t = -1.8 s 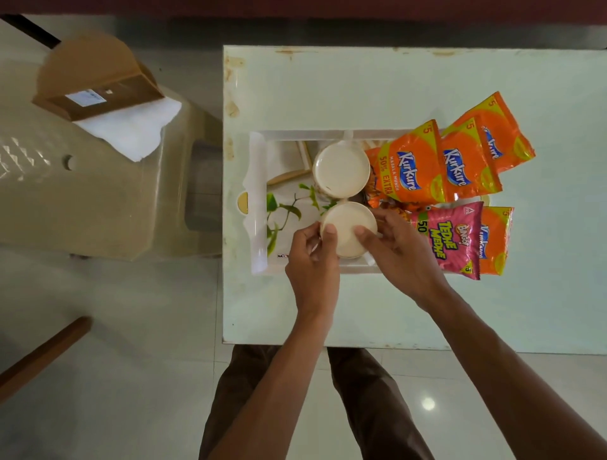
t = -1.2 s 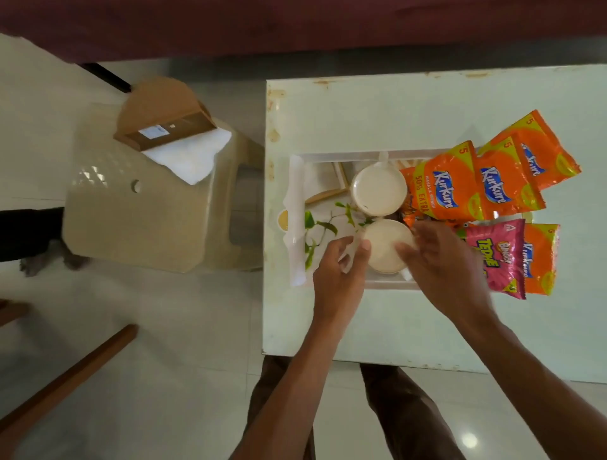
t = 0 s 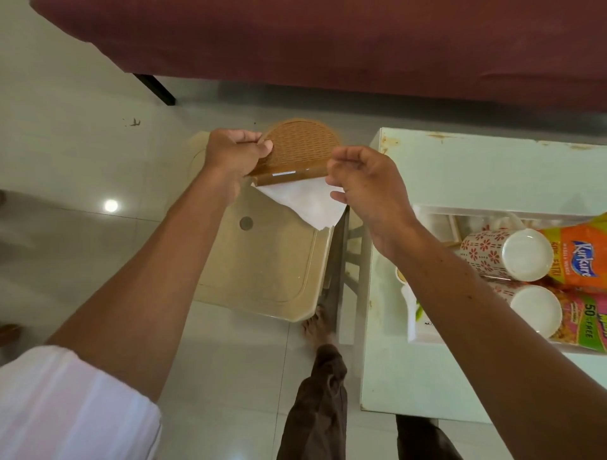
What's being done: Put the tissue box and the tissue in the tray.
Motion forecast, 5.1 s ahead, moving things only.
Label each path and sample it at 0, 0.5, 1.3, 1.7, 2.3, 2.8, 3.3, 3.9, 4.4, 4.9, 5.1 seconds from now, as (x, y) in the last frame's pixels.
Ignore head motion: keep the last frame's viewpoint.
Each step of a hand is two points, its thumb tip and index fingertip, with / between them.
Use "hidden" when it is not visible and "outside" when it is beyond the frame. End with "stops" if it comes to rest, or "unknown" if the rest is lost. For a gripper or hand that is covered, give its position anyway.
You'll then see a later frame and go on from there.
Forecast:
brown tissue holder: (298, 152) (361, 192) (452, 287) (461, 297) (453, 282) (444, 283) (437, 297) stops
white tissues: (307, 200) (307, 200) (307, 200) (307, 200) (307, 200) (307, 200) (307, 200) (306, 180) (373, 203) (454, 265) (484, 281)
left hand: (271, 144)/(267, 139) (370, 229)/(366, 216) (428, 262)/(464, 254) (438, 274)/(453, 266) (425, 258)/(448, 256) (416, 264)/(440, 263) (330, 241)/(349, 232) (253, 199)/(270, 195) (297, 200)/(273, 183) (428, 267)/(398, 238) (490, 267)/(443, 236)
right hand: (331, 160)/(331, 149) (379, 163)/(384, 156) (464, 322)/(468, 263) (487, 350)/(481, 278) (477, 323)/(468, 261) (455, 320)/(461, 267) (441, 256)/(443, 227) (339, 180)/(344, 183) (424, 174)/(415, 159) (470, 267)/(495, 236) (462, 302)/(479, 251)

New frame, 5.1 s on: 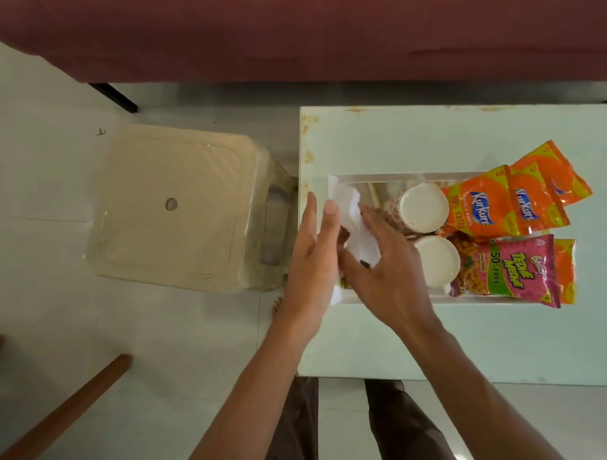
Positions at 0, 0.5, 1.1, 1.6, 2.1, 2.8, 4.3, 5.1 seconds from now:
white tissues: (355, 226) (374, 242) (366, 240) (358, 238) (538, 231) stops
white serving tray: (438, 238) (438, 238) (438, 238) (438, 238) (438, 238) (438, 238) (441, 249) (539, 261)
left hand: (338, 206)/(323, 191) (384, 209)/(370, 181) (384, 195)/(372, 178) (375, 203)/(360, 191) (325, 204)/(323, 207) (317, 219)/(323, 220) (328, 236)/(327, 228) (419, 238)/(412, 225)
right hand: (331, 245)/(356, 202) (370, 267)/(391, 244) (371, 265)/(386, 258) (367, 260)/(378, 253) (557, 249)/(547, 240) (573, 221)/(559, 221) (554, 240)/(543, 228) outside

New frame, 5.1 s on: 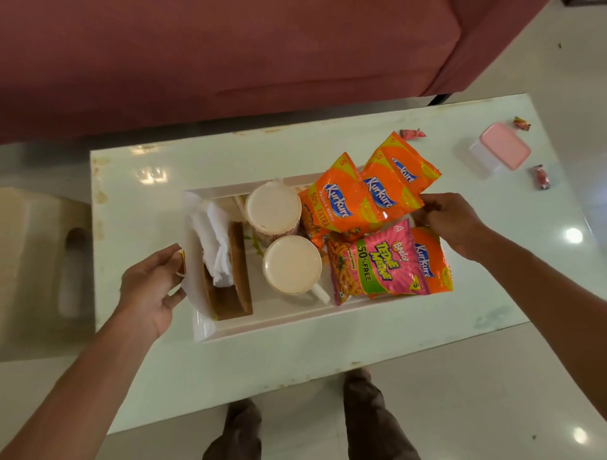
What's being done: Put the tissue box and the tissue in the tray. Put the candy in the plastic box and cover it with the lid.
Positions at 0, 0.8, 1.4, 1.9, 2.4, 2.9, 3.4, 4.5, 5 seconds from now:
white serving tray: (302, 252) (379, 221) (368, 229) stops
clear plastic box: (490, 155) (490, 155) (490, 155) (490, 155) (490, 155) (490, 155) (524, 163) (509, 219) (527, 225)
pink plastic lid: (506, 145) (506, 145) (506, 145) (506, 145) (506, 145) (506, 145) (547, 155) (537, 214) (544, 211)
left hand: (182, 254)/(182, 243) (279, 227)/(279, 214) (273, 239)/(271, 226) (262, 237)/(261, 231) (268, 353)/(279, 339) (527, 174)/(516, 176) (515, 177)/(500, 168) (508, 187)/(494, 198) (521, 193)/(515, 196)
right hand: (420, 213)/(405, 203) (467, 196)/(457, 186) (456, 202)/(445, 193) (470, 193)/(465, 190) (527, 195)/(522, 187) (515, 180)/(495, 123) (541, 195)/(525, 127) (523, 250)/(518, 190) (523, 209)/(538, 176)

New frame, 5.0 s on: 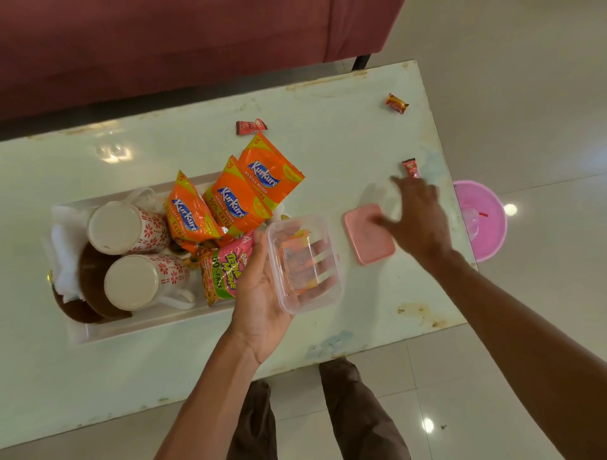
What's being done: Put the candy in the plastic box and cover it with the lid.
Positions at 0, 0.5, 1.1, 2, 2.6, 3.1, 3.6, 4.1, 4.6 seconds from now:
clear plastic box: (303, 264) (311, 264) (294, 275) (324, 255) (332, 234) (293, 246) (256, 269) (237, 260) (215, 243)
red wrapped candy: (412, 169) (406, 173) (300, 263) (314, 237) (318, 217) (281, 231) (241, 257) (224, 242) (199, 224)
gold and blue wrapped candy: (396, 103) (396, 103) (396, 103) (396, 103) (386, 111) (308, 194) (249, 280) (236, 267) (214, 248)
left hand: (271, 231)/(305, 222) (280, 233)/(311, 227) (268, 241)/(300, 232) (289, 224)/(319, 224) (295, 207)/(324, 205) (251, 218)/(288, 216) (215, 240)/(259, 231) (189, 235)/(238, 223) (158, 220)/(210, 206)
right hand: (370, 220)/(394, 177) (401, 175)/(407, 170) (301, 263)/(293, 253) (403, 116)/(411, 104) (392, 106)/(383, 102) (303, 211)/(289, 181) (254, 288)/(239, 251) (247, 168)/(249, 149) (246, 128)/(245, 112)

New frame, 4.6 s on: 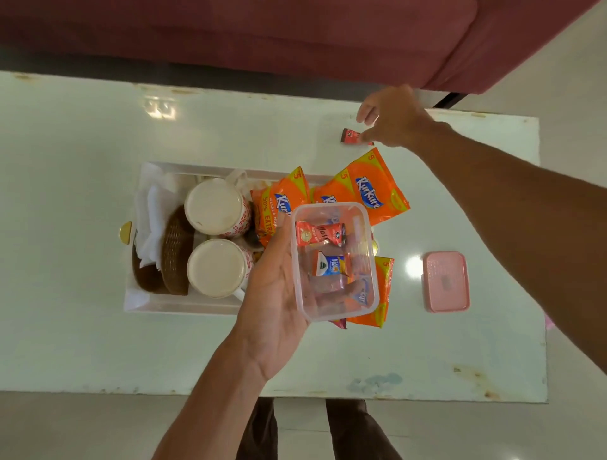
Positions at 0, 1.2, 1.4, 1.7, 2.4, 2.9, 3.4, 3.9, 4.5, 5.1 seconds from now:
clear plastic box: (334, 261) (333, 272) (354, 290) (382, 294) (412, 308) (403, 324) (335, 332) (353, 363) (388, 355) (382, 319)
pink plastic lid: (446, 281) (446, 281) (446, 281) (446, 281) (447, 279) (474, 354) (345, 332) (358, 367) (393, 359) (386, 322)
red wrapped candy: (321, 234) (326, 244) (348, 261) (374, 270) (401, 282) hidden hidden hidden hidden hidden
gold and blue wrapped candy: (331, 265) (325, 277) (348, 294) (385, 305) (422, 312) hidden hidden hidden hidden hidden
red wrapped candy: (355, 138) (329, 305) (354, 318) (378, 319) (412, 326) hidden hidden hidden hidden hidden
left hand: (289, 222)/(331, 218) (292, 230)/(338, 226) (322, 251)/(360, 241) (349, 256)/(386, 252) (383, 274)/(402, 261) (382, 294)/(397, 274) (289, 290)/(319, 265) (314, 307)/(310, 299) (342, 310)/(357, 306) (354, 342)/(330, 282)
right hand: (358, 139)/(361, 123) (330, 314)/(333, 299) (349, 339)/(347, 320) (517, 252)/(517, 244) (428, 285)/(457, 255) (428, 376)/(468, 278) (377, 356)/(402, 294) (448, 376)/(407, 333) (450, 326)/(414, 319) (442, 383)/(407, 356)

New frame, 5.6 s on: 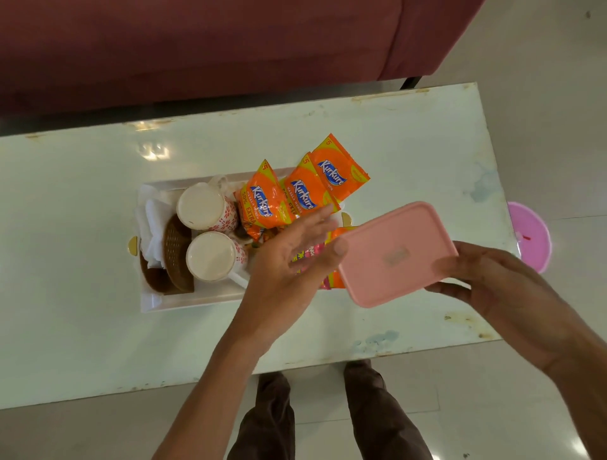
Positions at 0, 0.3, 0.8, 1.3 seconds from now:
clear plastic box: (394, 255) (427, 222) (413, 206) (401, 207)
pink plastic lid: (396, 254) (430, 220) (413, 205) (398, 206)
left hand: (349, 240)/(333, 203) (398, 225)/(400, 205) (398, 204)/(401, 205) (376, 205)/(402, 200)
right hand: (443, 272)/(419, 260) (476, 201)/(456, 202) (430, 215)/(417, 197) (426, 231)/(410, 200)

